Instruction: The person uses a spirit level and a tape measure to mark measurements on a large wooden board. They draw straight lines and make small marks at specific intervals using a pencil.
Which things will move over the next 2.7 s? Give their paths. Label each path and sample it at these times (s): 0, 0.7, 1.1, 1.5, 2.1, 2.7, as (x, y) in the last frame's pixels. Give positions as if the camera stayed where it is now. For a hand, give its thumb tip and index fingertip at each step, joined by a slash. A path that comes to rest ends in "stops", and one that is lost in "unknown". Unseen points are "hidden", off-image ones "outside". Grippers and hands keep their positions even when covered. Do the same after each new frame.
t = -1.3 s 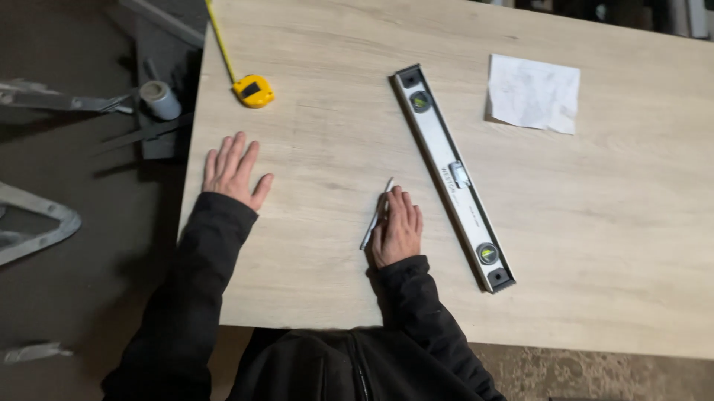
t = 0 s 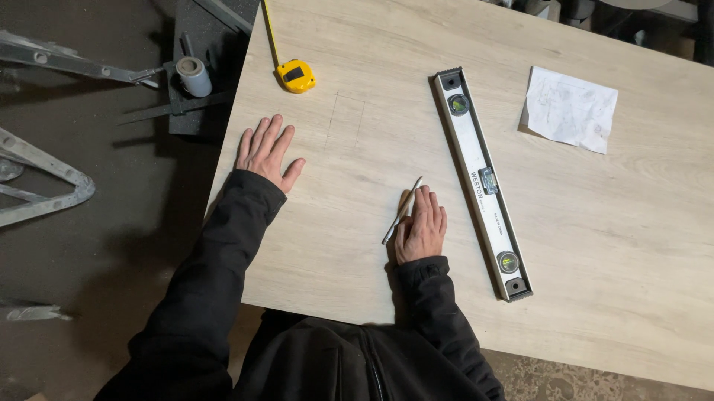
yellow tape measure: (296, 76) (296, 76) (296, 76) (303, 113) (412, 266) (430, 264)
white pencil: (403, 209) (400, 208) (383, 236) (389, 271) (529, 295) (529, 285)
left hand: (301, 162)/(289, 127) (299, 161)/(287, 127) (301, 116)/(282, 79) (313, 129)/(306, 96) (419, 276)/(423, 248) (439, 273)/(439, 244)
right hand: (408, 223)/(420, 188) (408, 221)/(400, 198) (385, 244)/(379, 233) (394, 280)/(391, 266) (517, 296)/(536, 282) (503, 294)/(543, 269)

